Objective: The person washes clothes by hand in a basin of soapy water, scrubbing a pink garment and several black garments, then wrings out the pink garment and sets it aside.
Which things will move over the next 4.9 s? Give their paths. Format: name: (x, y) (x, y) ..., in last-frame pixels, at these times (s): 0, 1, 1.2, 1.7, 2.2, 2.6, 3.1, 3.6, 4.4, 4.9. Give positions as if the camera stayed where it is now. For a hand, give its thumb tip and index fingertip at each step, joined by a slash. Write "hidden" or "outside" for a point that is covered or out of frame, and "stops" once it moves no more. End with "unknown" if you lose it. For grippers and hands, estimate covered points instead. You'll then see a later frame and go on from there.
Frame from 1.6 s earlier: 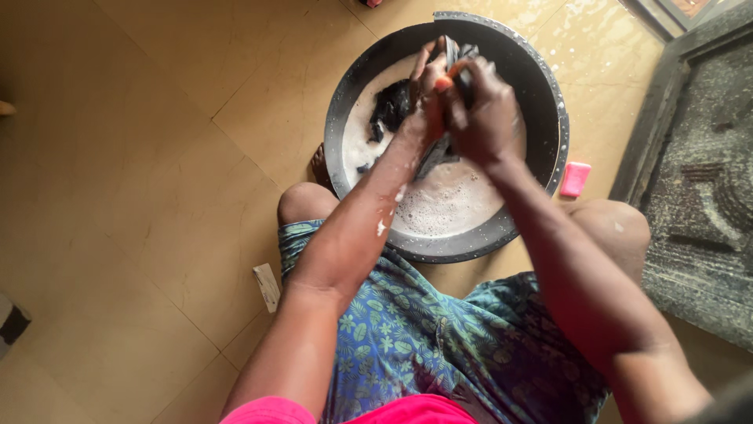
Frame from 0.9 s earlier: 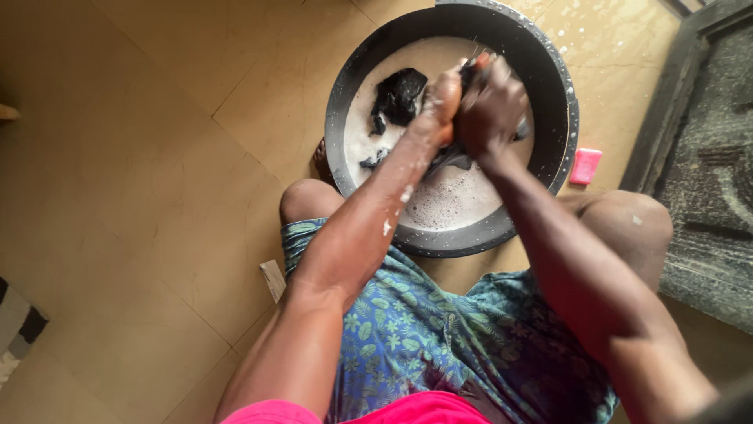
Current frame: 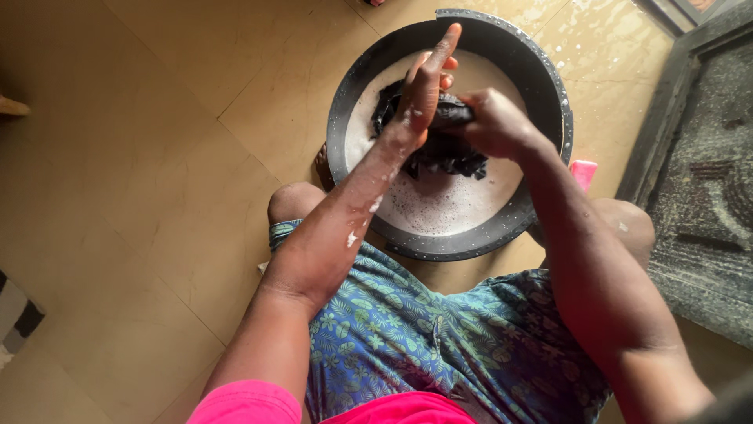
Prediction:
black garment: (445, 132) (498, 90) (496, 86) (463, 97) (472, 122) (463, 137) (450, 132) (519, 119) (455, 130) (473, 147)
left hand: (450, 40)/(451, 63) (477, 81)/(481, 69) (474, 52)/(466, 37) (442, 37)/(449, 41) (453, 60)/(465, 76) (458, 65)/(472, 74) (440, 32)/(450, 69) (478, 151)/(485, 119) (452, 74)/(475, 89) (473, 87)/(491, 92)
right hand: (442, 133)/(448, 122) (580, 42)/(570, 14) (567, 46)/(569, 12) (482, 77)/(487, 55) (440, 101)/(442, 111) (457, 90)/(455, 106) (442, 128)/(452, 100) (598, 68)/(576, 83) (456, 96)/(465, 91) (504, 54)/(500, 76)

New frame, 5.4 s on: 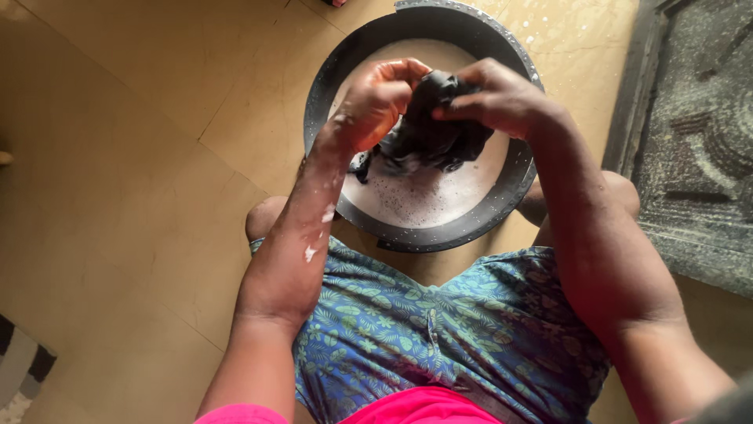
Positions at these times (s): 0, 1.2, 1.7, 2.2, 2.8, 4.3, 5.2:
black garment: (433, 127) (422, 138) (428, 146) (467, 103) (421, 107) (421, 130) (436, 88)
left hand: (404, 94)/(432, 77) (435, 100)/(423, 85) (441, 117)/(427, 103) (445, 105)/(434, 95) (394, 55)/(411, 69) (404, 34)/(405, 56) (418, 44)/(421, 40)
right hand: (443, 117)/(439, 105) (446, 118)/(448, 94) (427, 121)/(431, 110) (518, 17)/(512, 12) (397, 95)/(409, 106) (413, 109)/(427, 70) (495, 44)/(492, 50)

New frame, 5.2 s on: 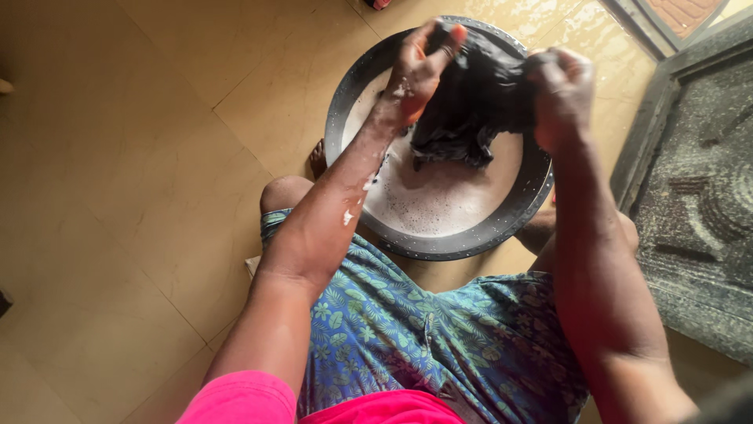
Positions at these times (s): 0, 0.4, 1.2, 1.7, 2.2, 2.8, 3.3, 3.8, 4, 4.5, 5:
black garment: (473, 97) (432, 152) (454, 147) (441, 134) (357, 100) (368, 69) (459, 122) (495, 138) (485, 146) (463, 148) (446, 157)
pink soap bar: (573, 181) (573, 181) (573, 181) (573, 181) (573, 181) (631, 165) (686, 150) (540, 134) (531, 119) (505, 94) (475, 108)
left hand: (467, 50)/(469, 48) (434, 46)/(442, 80) (461, 65)/(471, 77) (451, 49)/(448, 59) (289, 35)/(294, 31) (304, 4)/(301, 28) (460, 60)/(450, 67) (501, 116)/(499, 123) (486, 120)/(489, 133) (458, 100)/(474, 126) (453, 93)/(476, 108)
right hand: (537, 67)/(533, 72) (439, 94)/(449, 115) (493, 54)/(484, 87) (487, 107)/(489, 83) (546, 46)/(556, 41) (496, 106)/(501, 88) (699, 125)/(686, 122) (513, 121)/(506, 122) (502, 133)/(510, 123) (480, 98)/(475, 104) (458, 113)/(473, 109)

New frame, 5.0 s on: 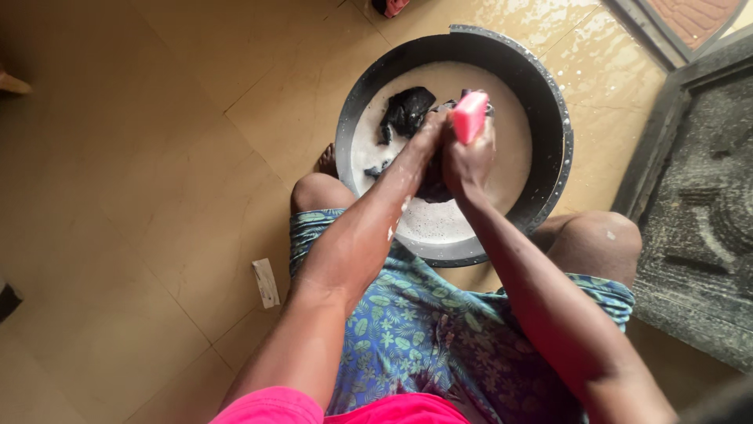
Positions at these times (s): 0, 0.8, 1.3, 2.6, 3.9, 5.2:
black garment: (440, 165) (441, 179) (459, 166) (473, 110) (462, 138) (452, 114)
pink soap bar: (469, 117) (485, 120) (526, 100) (445, 130) (530, 59) (447, 142)
left hand: (448, 102)/(470, 117) (467, 115)/(479, 127) (465, 80)/(473, 101) (451, 103)/(467, 117) (452, 93)/(483, 114) (443, 109)/(461, 127)
right hand: (452, 121)/(467, 118) (456, 116)/(476, 118) (502, 93)/(521, 92) (452, 139)/(460, 121) (508, 67)/(541, 54) (427, 137)/(455, 123)

